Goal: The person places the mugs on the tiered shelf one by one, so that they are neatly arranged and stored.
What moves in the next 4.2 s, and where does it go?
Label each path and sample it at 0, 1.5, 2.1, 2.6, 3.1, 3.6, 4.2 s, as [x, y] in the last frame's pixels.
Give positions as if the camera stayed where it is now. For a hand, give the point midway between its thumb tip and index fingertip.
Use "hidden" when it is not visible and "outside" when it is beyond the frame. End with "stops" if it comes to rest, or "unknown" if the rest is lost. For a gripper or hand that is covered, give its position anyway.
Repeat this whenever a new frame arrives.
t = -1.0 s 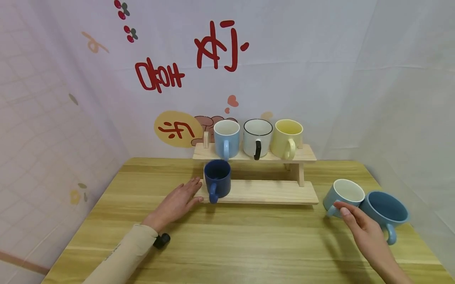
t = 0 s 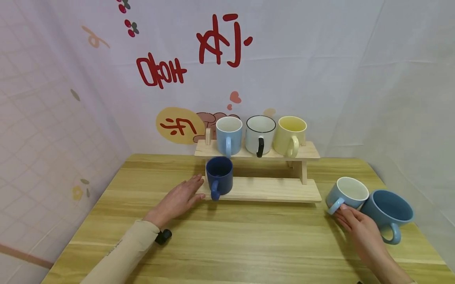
light blue mug with white interior: [348, 196] [348, 187] [333, 182] [311, 182] [287, 185] [269, 185] [257, 182]
right hand: [342, 207] [347, 202] [334, 202] [314, 204] [289, 208] [271, 206] [257, 200]

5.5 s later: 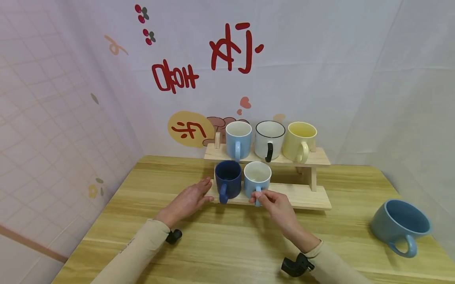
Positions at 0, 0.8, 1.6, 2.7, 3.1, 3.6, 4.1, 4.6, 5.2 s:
large teal-blue mug: [401, 222] [401, 222] [401, 222] [401, 222] [401, 222] [400, 221] [403, 216] [389, 202] [357, 191]
right hand: [254, 197] [319, 206] [392, 219] [438, 240] [416, 243] [407, 246] [416, 237] [405, 229] [374, 219]

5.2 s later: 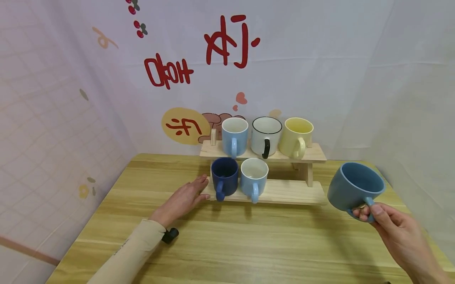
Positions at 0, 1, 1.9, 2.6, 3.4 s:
large teal-blue mug: [355, 188] [310, 180] [290, 180] stops
right hand: [371, 215] [320, 207] [295, 200] [291, 199] [327, 186]

